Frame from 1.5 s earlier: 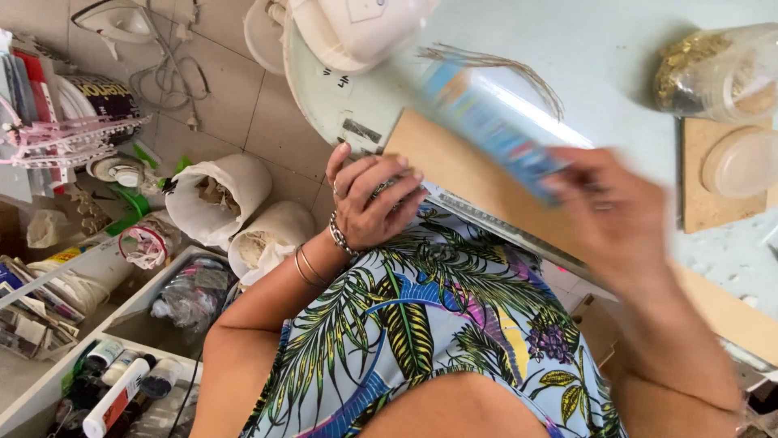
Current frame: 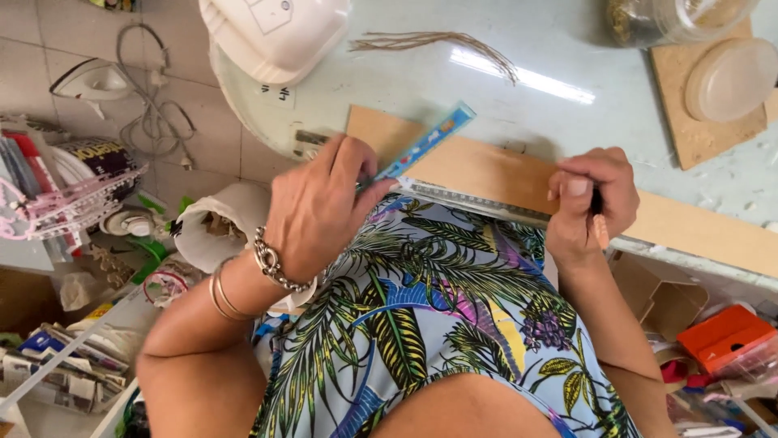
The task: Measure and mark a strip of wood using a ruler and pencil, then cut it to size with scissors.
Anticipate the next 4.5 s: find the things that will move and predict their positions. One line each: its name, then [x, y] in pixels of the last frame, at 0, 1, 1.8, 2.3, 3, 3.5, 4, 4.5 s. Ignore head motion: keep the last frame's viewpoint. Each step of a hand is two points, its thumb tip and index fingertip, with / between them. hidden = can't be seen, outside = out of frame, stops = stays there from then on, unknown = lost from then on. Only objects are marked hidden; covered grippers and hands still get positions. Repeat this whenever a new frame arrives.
pencil with spotted topper: [598, 219] [513, 200] [516, 204] [515, 207] [566, 169] [555, 163] [509, 179] [504, 178]
left hand: [392, 184]/[364, 173] [405, 179]/[414, 155] [407, 183]/[414, 157] [408, 184]/[416, 159] [409, 196]/[416, 172] [411, 199]/[418, 175] stops
right hand: [581, 174]/[563, 167] [465, 177]/[484, 144] [469, 177]/[488, 148] [468, 179]/[486, 150] [546, 172]/[554, 152] [535, 164]/[565, 162] [482, 169]/[488, 163] [478, 170]/[486, 168]

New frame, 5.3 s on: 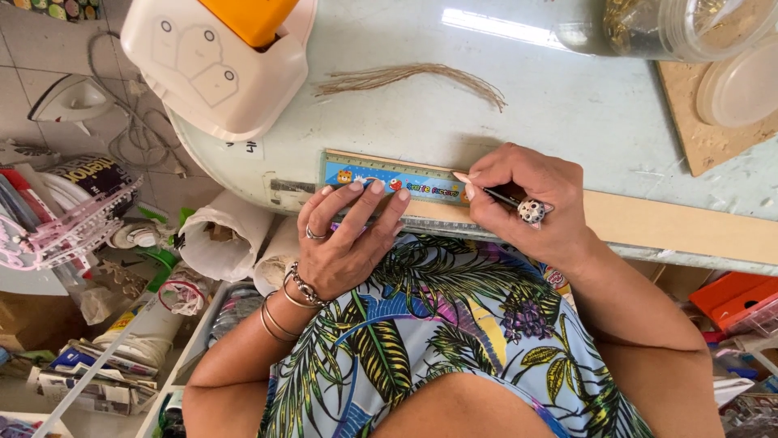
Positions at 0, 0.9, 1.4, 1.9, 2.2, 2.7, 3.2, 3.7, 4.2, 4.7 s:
blue cartoon ruler: [406, 180] [408, 182] [408, 180] [409, 179] [409, 177] [404, 174] [397, 180] [398, 197] stops
pencil with spotted topper: [497, 195] [555, 185] [564, 198] [567, 204] [566, 214] [539, 201] [529, 194] [515, 207] stops
left hand: [397, 221]/[409, 198] [395, 221]/[408, 199] [395, 221]/[408, 198] [396, 219]/[409, 196] [395, 218]/[409, 193] [391, 212]/[404, 190] [388, 219]/[397, 198] [385, 211]/[387, 201] [378, 220]/[387, 201] [378, 219]/[389, 202]
right hand: [466, 186]/[474, 184] [525, 171]/[537, 161] [539, 207]/[522, 189] [532, 203]/[519, 193] [525, 216]/[519, 202] [464, 204]/[492, 194] [460, 200]/[481, 188] [453, 220]/[476, 206] stops

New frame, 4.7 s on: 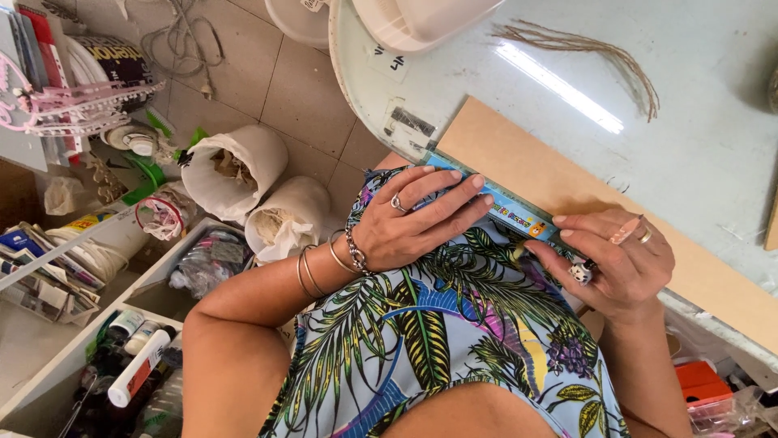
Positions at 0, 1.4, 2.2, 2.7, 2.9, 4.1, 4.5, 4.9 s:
blue cartoon ruler: [489, 195] [492, 200] [491, 199] [492, 199] [492, 200] [546, 162] [543, 163] [540, 165]
pencil with spotted topper: [610, 246] [568, 239] [567, 238] [567, 239] [565, 240] [528, 268] stops
left hand: [467, 211]/[488, 199] [464, 215]/[486, 205] [462, 214]/[486, 205] [463, 214]/[488, 205] [462, 215]/[486, 205] [525, 219]/[554, 173] [526, 221]/[553, 173] [524, 225]/[551, 176]
right hand: [525, 241]/[568, 235] [548, 223]/[555, 223] [549, 222]/[555, 226] [546, 224]/[554, 227] [543, 226]/[552, 226] [484, 252]/[500, 258] [487, 252]/[500, 260] [480, 253]/[499, 261]

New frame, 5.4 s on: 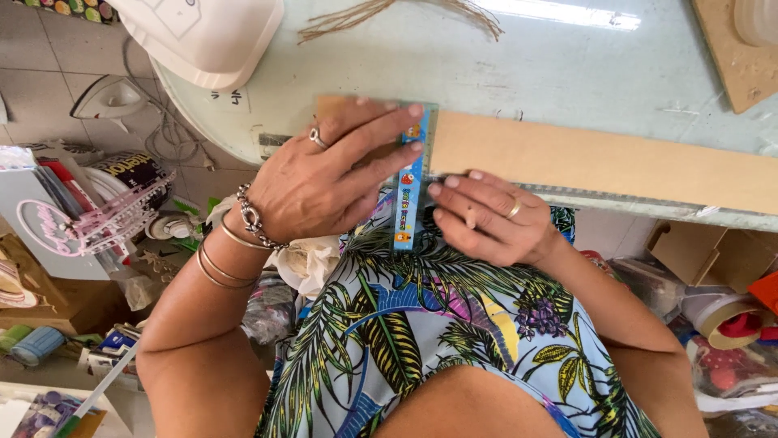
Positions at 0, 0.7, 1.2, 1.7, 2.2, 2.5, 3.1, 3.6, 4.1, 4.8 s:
blue cartoon ruler: [413, 176] [426, 182] stops
left hand: [383, 182]/[415, 146] [420, 185]/[439, 149] stops
right hand: [440, 221]/[436, 216] [429, 218]/[432, 209] [418, 252]/[430, 212] [418, 252]/[430, 214] [417, 249]/[431, 213] [418, 248]/[430, 212] [421, 248]/[430, 213] [422, 244]/[441, 222] stops

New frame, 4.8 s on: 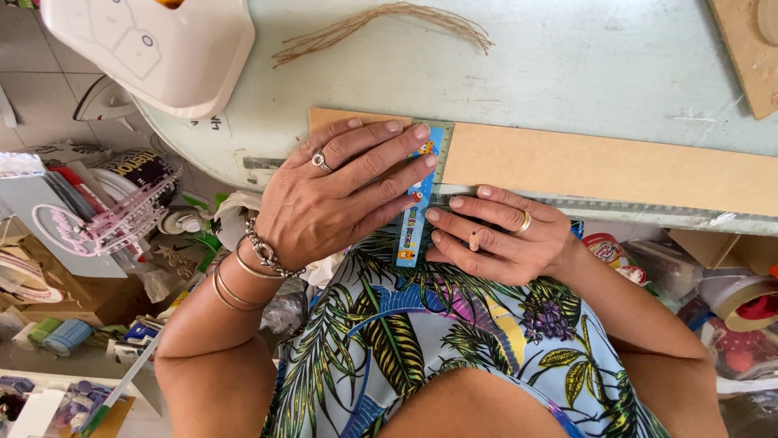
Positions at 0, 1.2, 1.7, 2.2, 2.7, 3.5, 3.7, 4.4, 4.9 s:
blue cartoon ruler: [423, 193] [423, 194] [423, 195] [416, 191] [402, 176] [386, 183] [391, 187] [405, 189] [422, 186]
pencil with spotted topper: [474, 242] [488, 185] [500, 245] [531, 184] [544, 168] [575, 156] [585, 157] [606, 168] [583, 154]
left hand: [414, 195]/[433, 157] [412, 196]/[434, 158] [411, 196]/[434, 158] [412, 196]/[418, 156] [397, 179]/[416, 137] [387, 197]/[373, 146] [391, 201]/[381, 151] [403, 194]/[403, 152] [417, 186]/[434, 149]
right hand: [423, 254]/[437, 239] [474, 184]/[490, 181] [485, 240]/[498, 239] [510, 192]/[510, 184] [513, 177]/[518, 160] [541, 166]/[551, 152] [562, 167]/[561, 149] [570, 173]/[565, 158] [524, 170]/[545, 153]

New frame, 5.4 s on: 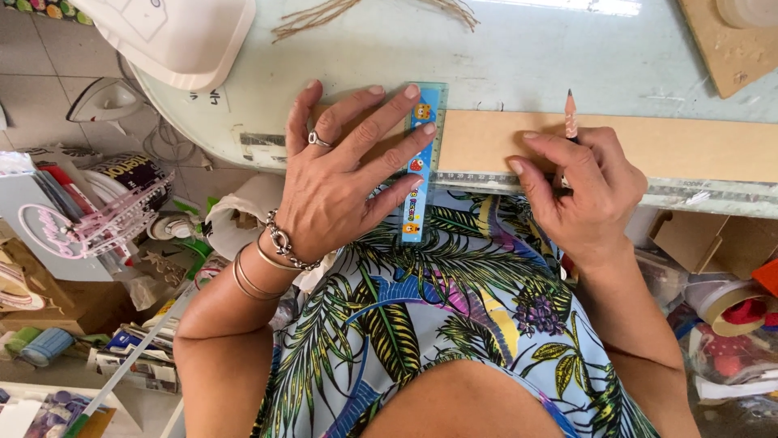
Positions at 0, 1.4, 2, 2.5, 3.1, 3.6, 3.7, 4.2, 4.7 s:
pencil with spotted topper: [569, 139] [564, 144] [514, 167] [522, 160] [522, 156] [491, 153] [492, 153] [486, 161] [492, 145]
right hand: [515, 154]/[533, 137] [515, 156]/[533, 140] [510, 169]/[520, 156] [509, 150]/[520, 158] [515, 156]/[524, 152] [485, 156]/[496, 149] [484, 156]/[495, 150] [481, 165]/[487, 157] [486, 153]/[492, 144]

